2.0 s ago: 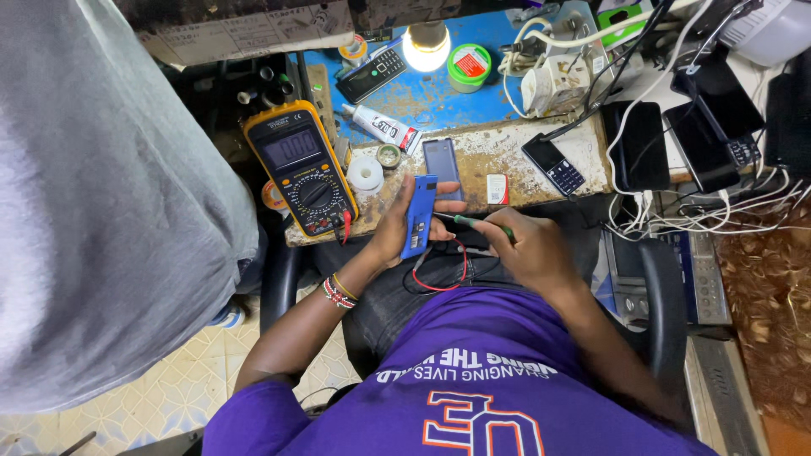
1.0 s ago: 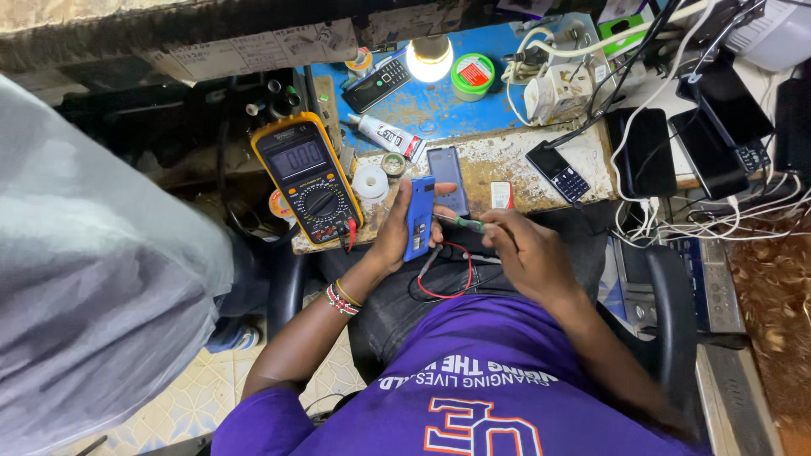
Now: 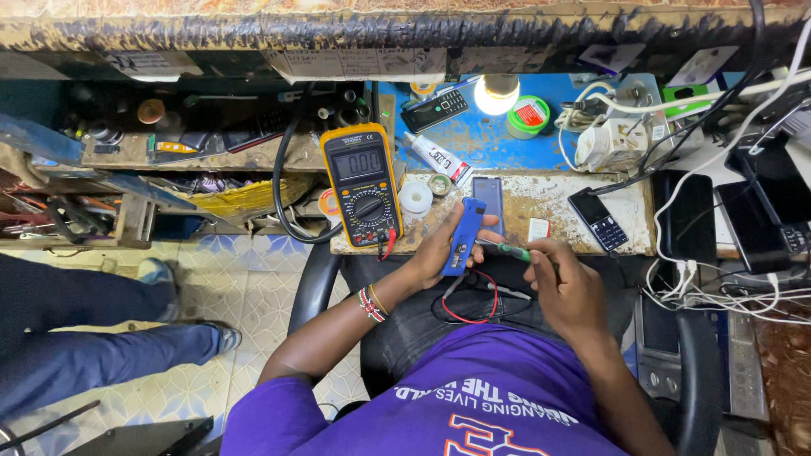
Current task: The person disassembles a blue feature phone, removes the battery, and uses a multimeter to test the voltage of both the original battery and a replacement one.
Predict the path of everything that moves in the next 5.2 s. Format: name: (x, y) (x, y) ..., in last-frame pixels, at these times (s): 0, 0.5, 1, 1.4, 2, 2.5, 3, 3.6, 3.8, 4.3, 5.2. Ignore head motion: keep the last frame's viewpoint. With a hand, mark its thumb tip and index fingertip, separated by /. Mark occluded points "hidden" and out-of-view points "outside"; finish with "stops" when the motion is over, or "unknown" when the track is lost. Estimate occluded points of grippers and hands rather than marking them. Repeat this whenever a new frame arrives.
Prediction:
blue feature phone: (464, 238) (462, 237) (465, 238) (464, 238) (463, 238) (463, 237) (464, 237) (464, 231) (461, 227) (457, 223) (453, 225)
green-handled screwdriver: (514, 252) (519, 251) (521, 254) (520, 252) (533, 246) (536, 249) (517, 259) (511, 264) (507, 269) (490, 280) (480, 280)
left hand: (460, 211)/(498, 226) (457, 210)/(499, 229) (458, 210)/(500, 236) (458, 211)/(500, 236) (455, 209)/(503, 231) (453, 208)/(502, 233) (455, 212)/(499, 230) (457, 206)/(496, 214) (457, 208)/(495, 218) (449, 201)/(484, 221) (450, 203)/(475, 224)
right hand: (538, 263)/(532, 254) (534, 268)/(535, 254) (537, 265)/(533, 255) (535, 265)/(532, 255) (542, 259)/(542, 250) (551, 259)/(548, 253) (522, 274)/(518, 259) (514, 279)/(517, 274) (512, 284)/(516, 282) (494, 291)/(496, 281) (486, 298)/(500, 293)

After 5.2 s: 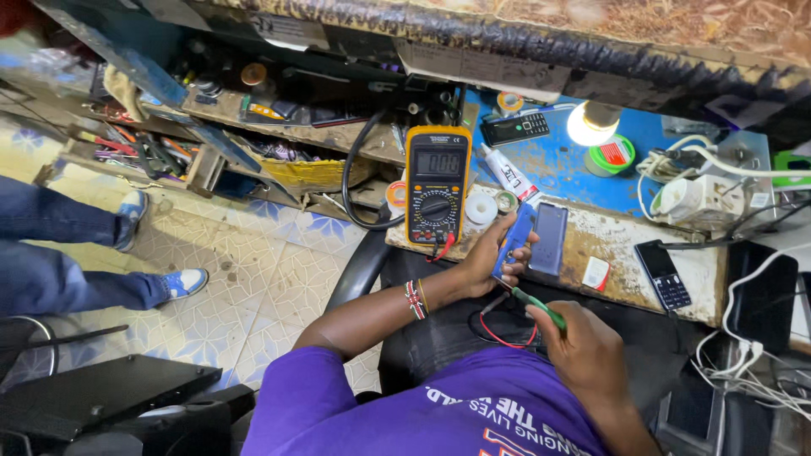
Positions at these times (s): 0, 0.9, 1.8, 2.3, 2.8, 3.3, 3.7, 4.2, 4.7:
green-handled screwdriver: (532, 303) (527, 298) (534, 298) (532, 292) (536, 291) (539, 296) (541, 298) (586, 287) (584, 285)
left hand: (516, 220)/(536, 247) (520, 220)/(538, 249) (516, 220)/(537, 247) (516, 216)/(543, 239) (513, 217)/(540, 229) (518, 221)/(538, 248) (518, 222)/(542, 251) (517, 219)/(554, 252) (519, 223)/(551, 263)
right hand: (535, 322)/(551, 320) (536, 321)/(540, 304) (543, 318)/(547, 303) (559, 314)/(556, 299) (553, 317)/(552, 301) (555, 316)/(552, 297) (547, 317)/(548, 301) (592, 303)/(595, 292) (595, 303)/(597, 292)

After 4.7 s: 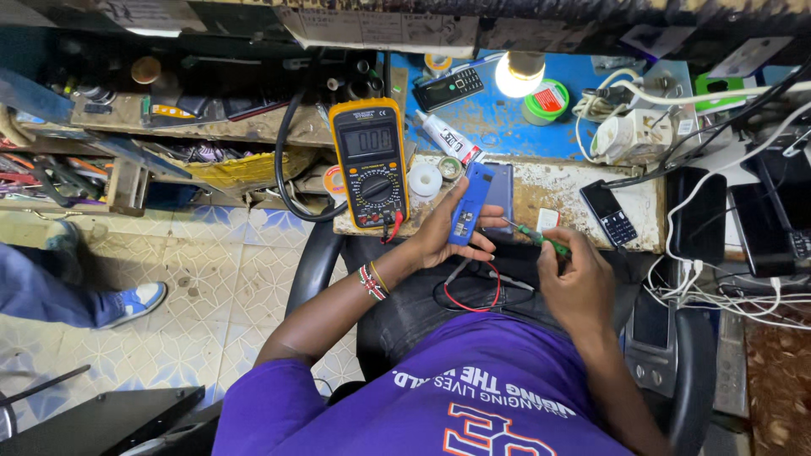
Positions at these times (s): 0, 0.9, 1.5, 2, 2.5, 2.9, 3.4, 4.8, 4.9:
green-handled screwdriver: (536, 237) (517, 255) (522, 245) (522, 243) (522, 249) (518, 251) (514, 252) (521, 259) (521, 258)
left hand: (464, 185)/(504, 218) (449, 174)/(503, 203) (453, 178)/(505, 208) (455, 178)/(507, 208) (455, 180)/(507, 210) (454, 179)/(506, 209) (456, 180)/(507, 209) (440, 173)/(503, 202) (441, 174)/(504, 203)
right hand: (548, 252)/(548, 241) (523, 266)/(529, 254) (532, 259)/(528, 243) (536, 260)/(531, 243) (527, 267)/(534, 250) (523, 266)/(524, 255) (519, 267)/(520, 249) (521, 269)/(523, 260) (520, 268)/(521, 258)

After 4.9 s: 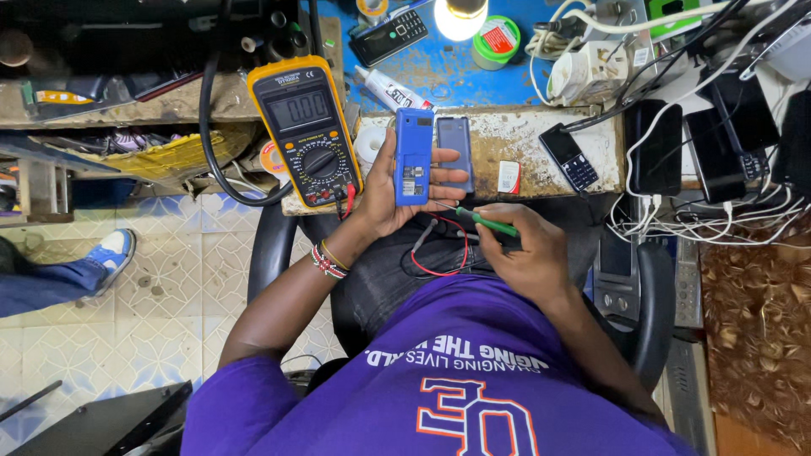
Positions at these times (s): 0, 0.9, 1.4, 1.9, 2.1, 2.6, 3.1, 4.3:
green-handled screwdriver: (480, 220) (471, 217) (461, 216) (460, 216) (463, 212) (463, 212) (466, 208) (499, 186)
left hand: (387, 138)/(459, 161) (400, 145)/(458, 166) (401, 144)/(456, 168) (405, 144)/(457, 168) (406, 144)/(458, 168) (402, 139)/(455, 163) (404, 140)/(455, 165) (411, 144)/(463, 170)
right hand: (481, 230)/(480, 220) (476, 223)/(481, 218) (469, 229)/(466, 220) (470, 229)/(466, 221) (485, 218)/(477, 212) (479, 227)/(472, 214) (489, 223)/(478, 212) (510, 202)/(507, 195)

